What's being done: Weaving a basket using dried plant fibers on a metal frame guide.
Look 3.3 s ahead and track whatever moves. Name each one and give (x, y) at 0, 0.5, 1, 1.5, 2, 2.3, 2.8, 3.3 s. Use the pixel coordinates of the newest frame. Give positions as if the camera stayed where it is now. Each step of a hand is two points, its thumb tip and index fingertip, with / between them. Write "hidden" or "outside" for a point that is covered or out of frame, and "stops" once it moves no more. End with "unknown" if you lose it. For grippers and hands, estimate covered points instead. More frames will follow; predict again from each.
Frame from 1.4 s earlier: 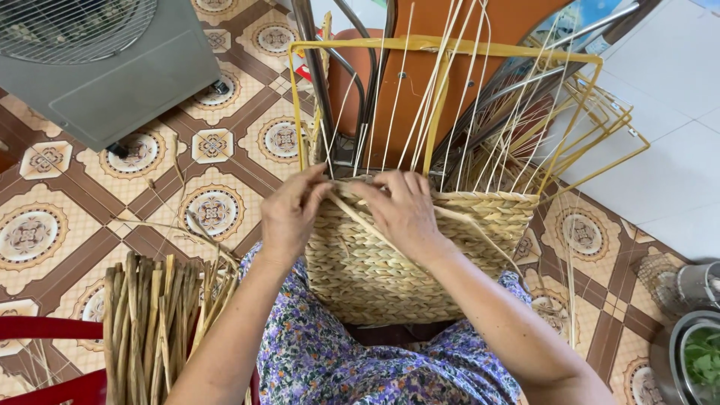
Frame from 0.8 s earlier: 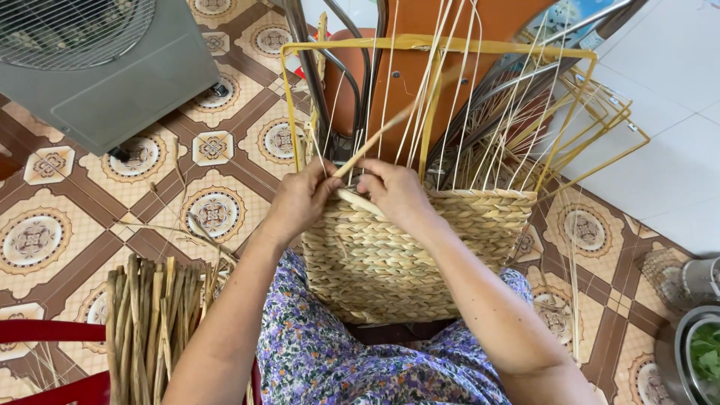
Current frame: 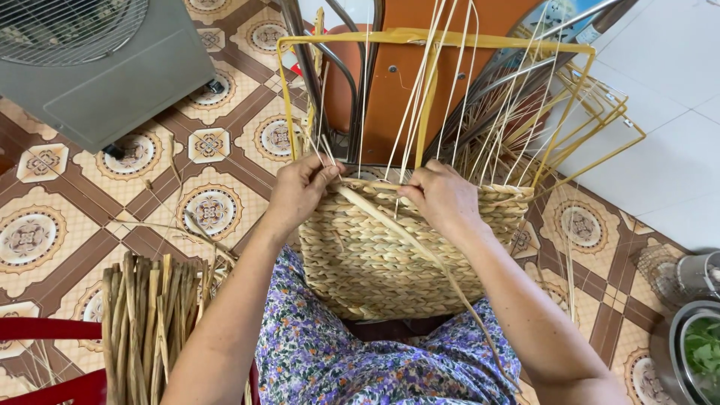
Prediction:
shorter dried fiber strand: (388, 187) (380, 186) (369, 200) (400, 246) (395, 243) (383, 250) (403, 129) (390, 115)
long dried fiber strand: (414, 242) (369, 200) (460, 121) (493, 208) (406, 197) (457, 209) (379, 197) (373, 198)
left hand: (340, 172)/(344, 173) (342, 167)/(343, 166) (350, 178)/(344, 172) (356, 176)/(355, 180) (358, 176)/(365, 172) (359, 172)/(355, 160) (362, 182)/(361, 185) (363, 174)/(361, 174)
right hand: (399, 192)/(416, 194) (380, 218)/(380, 207) (376, 182)/(368, 167) (385, 195)/(378, 192) (413, 202)/(425, 205) (387, 241)/(362, 237) (379, 189)/(373, 179) (376, 184)/(373, 181)

